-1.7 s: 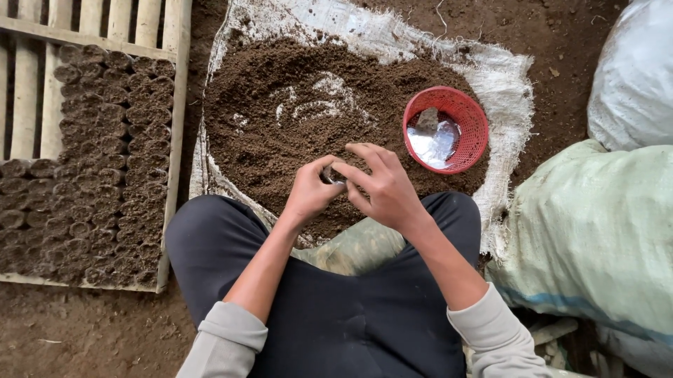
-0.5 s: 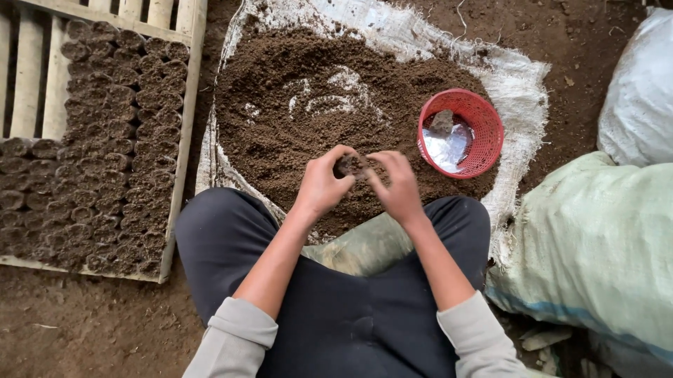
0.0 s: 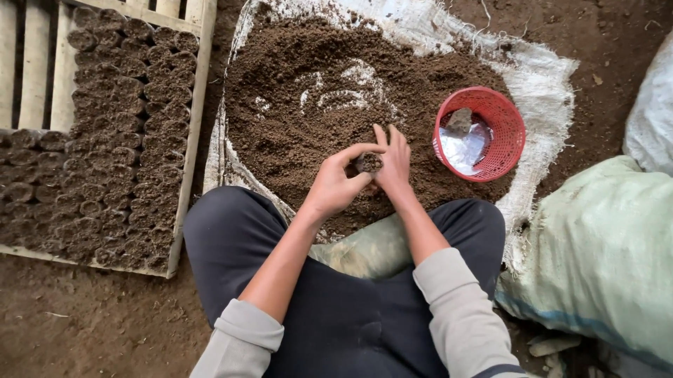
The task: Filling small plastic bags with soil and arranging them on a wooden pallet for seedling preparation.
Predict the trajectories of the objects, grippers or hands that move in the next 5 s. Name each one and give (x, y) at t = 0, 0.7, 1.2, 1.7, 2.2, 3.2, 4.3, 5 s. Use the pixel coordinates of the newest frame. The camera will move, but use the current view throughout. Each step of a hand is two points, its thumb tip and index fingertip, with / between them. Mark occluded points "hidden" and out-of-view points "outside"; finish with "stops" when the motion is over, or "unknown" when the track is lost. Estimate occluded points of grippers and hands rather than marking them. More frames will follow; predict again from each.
left hand: (365, 177)/(380, 150) (368, 177)/(379, 153) (364, 177)/(373, 155) (364, 180)/(375, 156) (366, 180)/(374, 157) (370, 178)/(375, 157) (371, 181)/(377, 161) (373, 181)/(376, 164)
right hand: (365, 159)/(376, 127) (377, 162)/(369, 151) (381, 168)/(373, 156) (382, 163)/(371, 155) (385, 157)/(384, 148) (387, 167)/(370, 158) (384, 180)/(365, 168) (387, 182)/(367, 174)

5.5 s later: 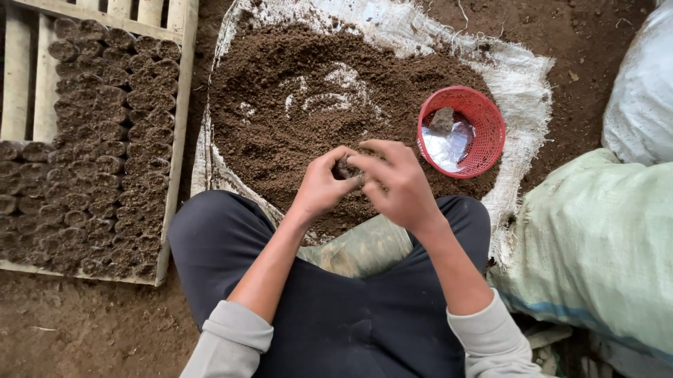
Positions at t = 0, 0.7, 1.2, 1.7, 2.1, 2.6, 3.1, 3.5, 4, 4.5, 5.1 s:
small soil-filled plastic bag: (346, 168) (349, 165) (348, 166) (347, 165) (343, 167) (341, 165) (341, 165) (342, 164) (347, 179) (351, 217) (351, 332)
left hand: (361, 181)/(362, 162) (364, 181)/(363, 160) (363, 180)/(361, 158) (351, 179)/(359, 156) (353, 176)/(356, 156) (354, 175)/(356, 156) (353, 176)/(359, 157) (354, 179)/(357, 160) (357, 193)/(362, 175) (359, 232)/(369, 210) (359, 345)/(367, 321)
right hand: (374, 171)/(354, 159) (340, 143)/(354, 120) (344, 155)/(345, 156) (376, 160)/(370, 151) (358, 168)/(347, 159) (375, 155)/(364, 147) (361, 172)/(351, 164) (366, 172)/(355, 162) (374, 193)/(365, 181) (383, 239)/(367, 220) outside/(489, 376)

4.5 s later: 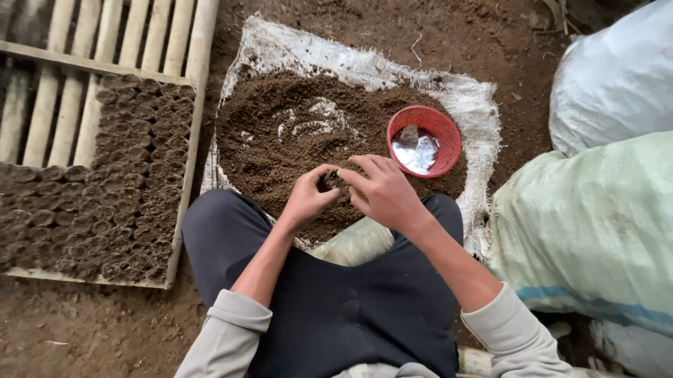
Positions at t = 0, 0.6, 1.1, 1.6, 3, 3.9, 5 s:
small soil-filled plastic bag: (330, 182) (332, 261) (356, 252) (412, 190) (373, 101) (385, 117) (367, 122)
left hand: (338, 193)/(344, 175) (340, 273)/(345, 250) (355, 274)/(371, 242) (405, 222)/(421, 185) (380, 114)/(388, 94) (389, 132)/(394, 114) (370, 132)/(375, 119)
right hand: (353, 187)/(339, 172) (441, 271)/(431, 248) (597, 293)/(599, 268) outside (386, 174)/(382, 168) (418, 97)/(407, 90) (393, 123)/(383, 111)

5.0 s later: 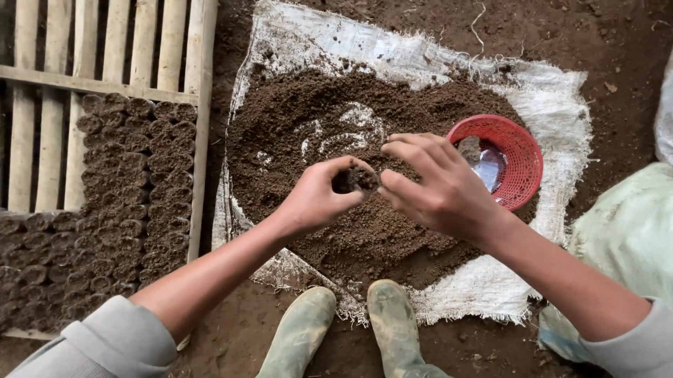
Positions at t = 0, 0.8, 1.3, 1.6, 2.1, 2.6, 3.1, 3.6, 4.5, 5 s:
left hand: (359, 195)/(368, 172) (354, 201)/(364, 177) (360, 203)/(367, 181) (359, 202)/(366, 184) (354, 204)/(362, 183) (357, 187)/(365, 154) (362, 189)/(374, 161) (363, 191)/(373, 165) (360, 191)/(369, 170) (359, 193)/(369, 172)
right hand: (390, 187)/(374, 173) (380, 188)/(366, 178) (377, 199)/(354, 180) (376, 198)/(356, 176) (372, 195)/(357, 181) (369, 183)/(373, 181) (387, 178)/(380, 170) (381, 184)/(355, 170) stops

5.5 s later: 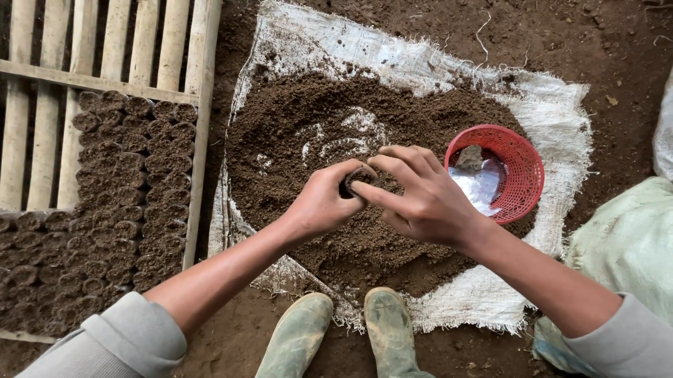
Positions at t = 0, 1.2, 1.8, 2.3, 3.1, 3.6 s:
small soil-filled plastic bag: (357, 183) (350, 184) (325, 180) (328, 184) (341, 181) (345, 180)
left hand: (366, 196)/(375, 179) (360, 201)/(367, 172) (331, 197)/(340, 171) (337, 200)/(343, 174) (350, 199)/(354, 180) (348, 196)/(357, 174)
right hand: (387, 195)/(358, 184) (374, 197)/(351, 179) (367, 230)/(358, 189) (397, 224)/(392, 218) (347, 182)/(337, 170) (379, 187)/(362, 163)

